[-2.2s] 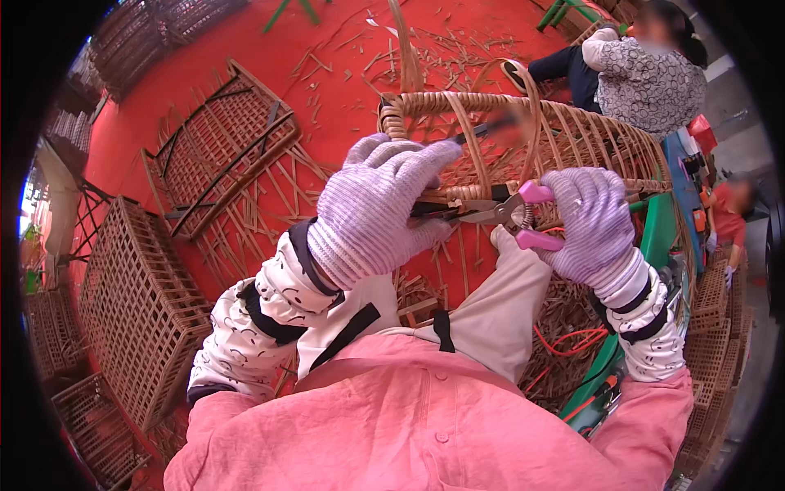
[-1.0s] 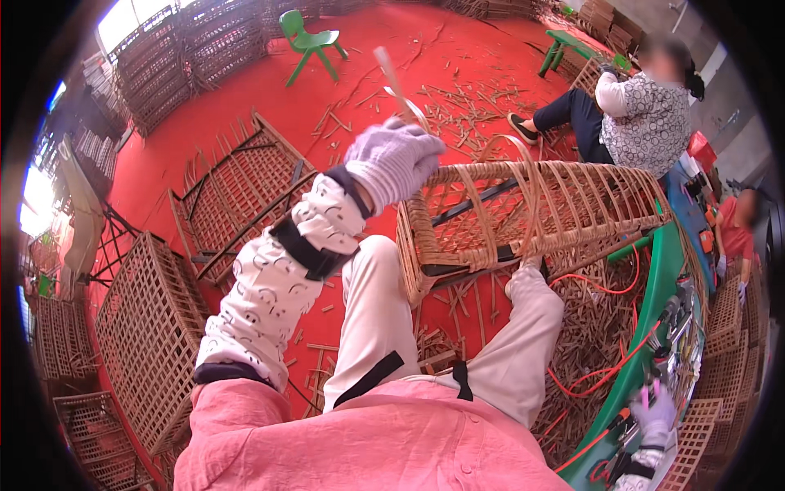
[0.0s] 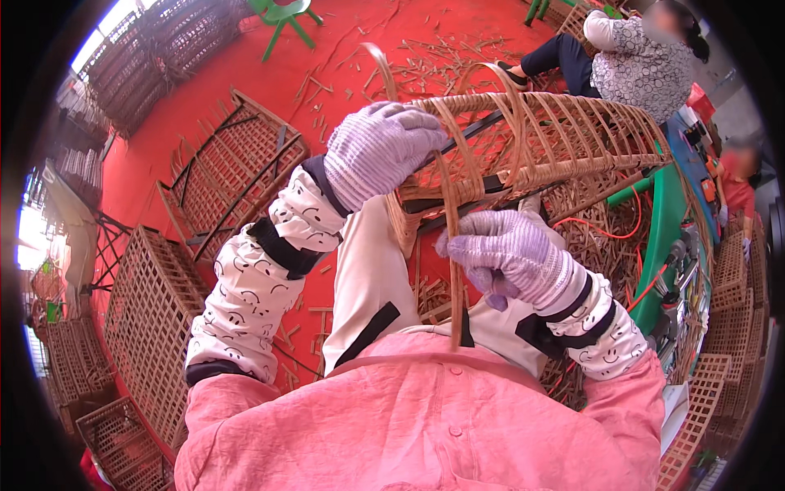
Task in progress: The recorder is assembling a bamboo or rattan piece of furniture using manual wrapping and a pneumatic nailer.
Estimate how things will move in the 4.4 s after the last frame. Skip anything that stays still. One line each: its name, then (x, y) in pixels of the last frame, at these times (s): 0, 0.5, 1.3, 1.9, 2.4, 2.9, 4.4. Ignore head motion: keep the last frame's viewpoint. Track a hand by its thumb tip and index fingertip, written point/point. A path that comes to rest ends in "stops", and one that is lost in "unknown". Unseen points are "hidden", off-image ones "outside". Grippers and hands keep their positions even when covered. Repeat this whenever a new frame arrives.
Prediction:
left hand: (421, 149)/(443, 135) (432, 157)/(429, 147) (450, 272)/(447, 257) (453, 275)/(454, 259) (443, 272)/(445, 259) (430, 251)/(429, 243) (424, 222)/(432, 198)
right hand: (463, 236)/(451, 250) (457, 246)/(453, 236) (476, 206)/(475, 176) (419, 176)/(449, 182) (428, 179)/(447, 168) (441, 205)/(444, 183) (429, 215)/(437, 173)

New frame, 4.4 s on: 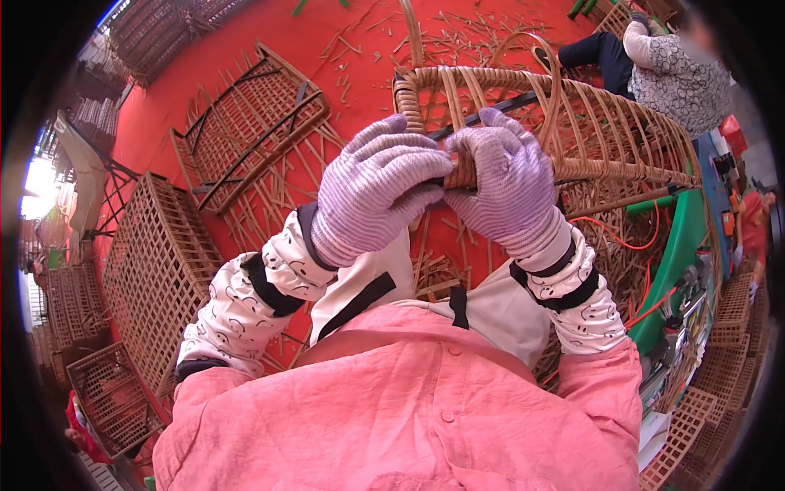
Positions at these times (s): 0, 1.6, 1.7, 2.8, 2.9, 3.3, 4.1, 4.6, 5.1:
woven rattan basket frame: (546, 137) (544, 145) (548, 145) (552, 128) (553, 127) (556, 124) (565, 119) (563, 134) (565, 129)
grey pneumatic nail gun: (662, 344) (695, 218) (682, 209) (599, 150) (605, 153) (618, 152) (636, 154) (659, 199) (666, 329)
left hand: (436, 194)/(448, 169) (428, 221)/(457, 204) (427, 221)/(457, 205) (427, 222)/(440, 181) (445, 196)/(435, 148) (468, 196)/(461, 161) (468, 205)/(457, 163) (461, 202)/(458, 158) (470, 185)/(463, 147)
right hand: (443, 188)/(457, 142) (684, 326)/(671, 279) (686, 311)/(660, 271) (644, 157)/(611, 170) (647, 160)/(614, 169) (653, 169)/(623, 169) (666, 199)/(641, 191) (648, 306)/(650, 281) (648, 354)/(665, 346)

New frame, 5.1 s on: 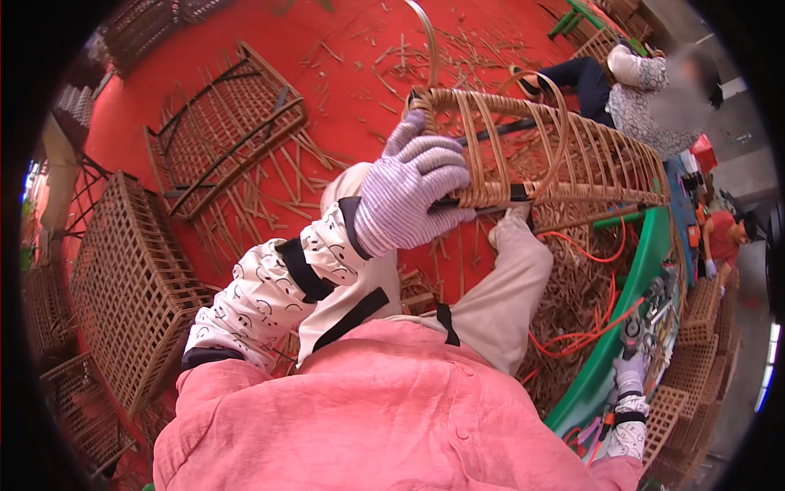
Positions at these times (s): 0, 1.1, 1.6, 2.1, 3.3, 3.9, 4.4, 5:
woven rattan basket frame: (540, 153) (517, 159) (500, 159) (509, 171) (514, 171) (514, 171) (514, 171) (525, 163)
pink-handled cutters: (590, 432) (590, 432) (590, 432) (584, 440) (484, 343) (552, 473) hidden hidden
grey pneumatic nail gun: (634, 334) (626, 364) stops
metal weaving tool with red tassel: hidden hidden (621, 455) (621, 455) (621, 455) (621, 455) (588, 449) (516, 238)
left hand: (466, 216)/(464, 181) (417, 219)/(450, 176) (397, 223)/(402, 231) (509, 200)/(508, 193) (464, 262)/(471, 259) (392, 135)/(396, 124) (460, 128)/(462, 117) (414, 164)/(419, 155)
right hand: (618, 358)/(634, 350) (492, 248)/(456, 280) (425, 305)/(423, 291) (588, 431)/(592, 431) (485, 356)/(467, 319) (573, 458)/(581, 463) (575, 450)/(572, 452) (578, 290)/(543, 258)

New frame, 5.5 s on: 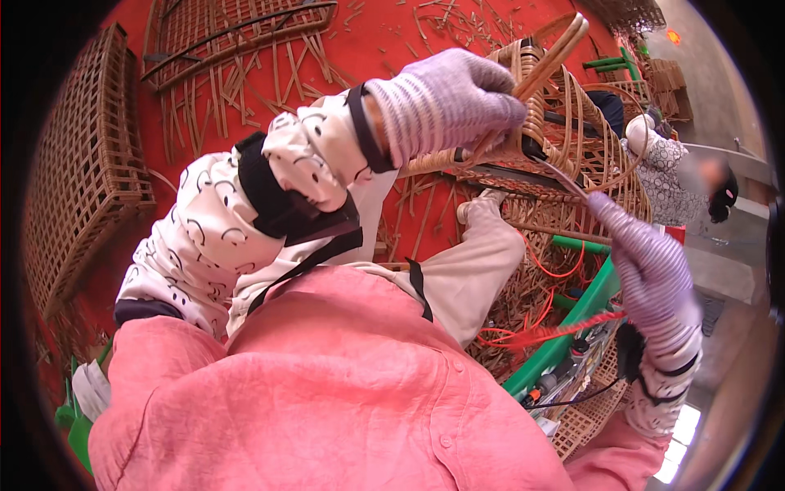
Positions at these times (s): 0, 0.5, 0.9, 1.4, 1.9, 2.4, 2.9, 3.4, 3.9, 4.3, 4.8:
woven rattan basket frame: (558, 147) (566, 150) (560, 165) (548, 162) (536, 160) (536, 151) (545, 160) (547, 160) (544, 158) (549, 163) (544, 174)
metal weaving tool with red tassel: (577, 190) (570, 199) (565, 190) (581, 178) (566, 168) (563, 167) (596, 170) (541, 205) (548, 196) (557, 187) (543, 181)
left hand: (524, 119)/(512, 119) (517, 114)/(515, 125) (563, 147)/(567, 135) (570, 161)/(583, 141) (556, 166)/(567, 144) (558, 157)/(561, 146) (550, 158)/(563, 153) (557, 148)/(568, 137) (554, 149)/(561, 135) (558, 148)/(566, 134) (547, 151)/(560, 143)
right hand: (620, 247)/(594, 199) (601, 242)/(583, 200) (606, 252)/(577, 200) (633, 224)/(612, 186) (613, 216)/(608, 195) (576, 184)/(576, 194) (608, 198)/(610, 198) (566, 258)/(562, 218) (556, 254)/(559, 214) (589, 262)/(567, 204) (595, 256)/(559, 199)

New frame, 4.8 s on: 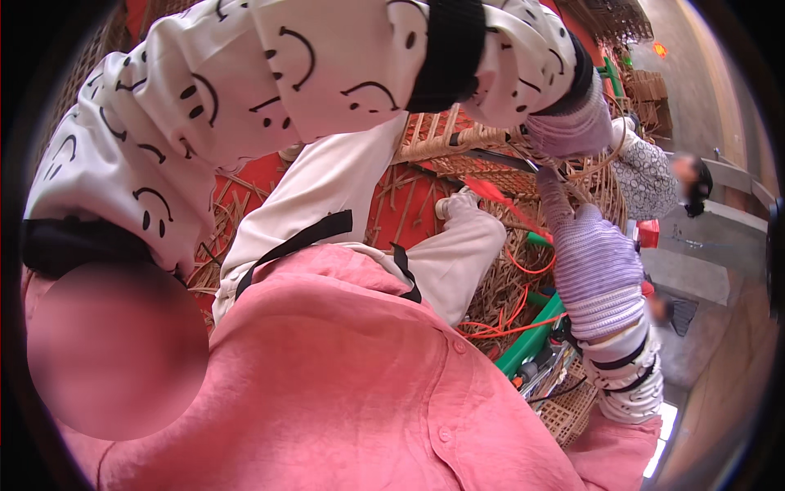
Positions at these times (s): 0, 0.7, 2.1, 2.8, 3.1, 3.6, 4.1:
woven rattan basket frame: (527, 169) (536, 168) (546, 162) (584, 197) (558, 183) (570, 181) (585, 156)
metal weaving tool with red tassel: (532, 166) (558, 172) (576, 166) (647, 302) (521, 432) (527, 429) hidden
left hand: (539, 134)/(550, 129) (533, 147)/(541, 134) (515, 139)/(519, 124) (506, 129)/(521, 121) (483, 82)/(508, 83) (446, 114)/(463, 93) (491, 149)/(518, 121)
right hand: (582, 230)/(549, 178) (601, 215)/(582, 178) (598, 185)/(582, 164) (636, 330)/(644, 314) (510, 441)/(509, 438) (510, 412)/(517, 418) (504, 194)/(536, 171)

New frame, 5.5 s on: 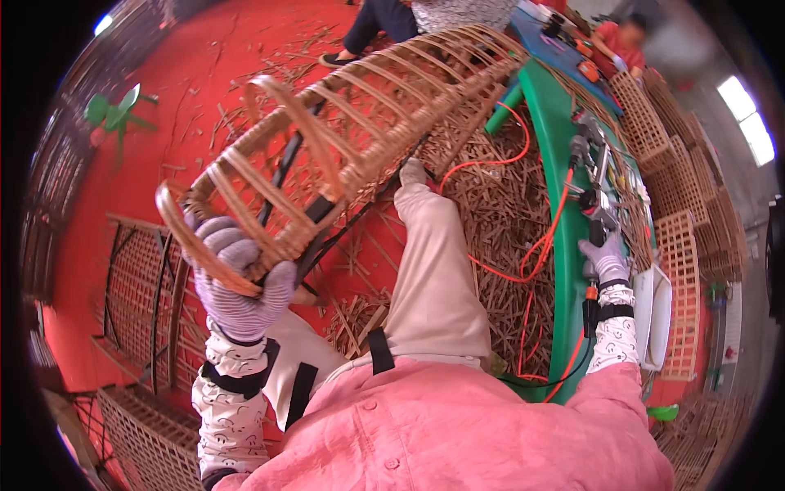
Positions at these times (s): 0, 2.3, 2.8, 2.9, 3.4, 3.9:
woven rattan basket frame: (356, 153) (259, 160) (258, 163) (259, 163) (258, 165) (265, 159)
grey pneumatic nail gun: (597, 215) (366, 257) (373, 264) (374, 265) (378, 264) (387, 239)
left hand: (288, 262)/(256, 250) (237, 210)/(212, 189) (243, 211)/(214, 192) (242, 212)/(215, 192) (246, 209)/(216, 191) (252, 208)/(221, 192)
right hand: (584, 245)/(615, 231) (355, 317)/(340, 281) (358, 315)/(351, 287) (359, 316)/(353, 289) (363, 316)/(361, 297) (377, 304)/(379, 293)

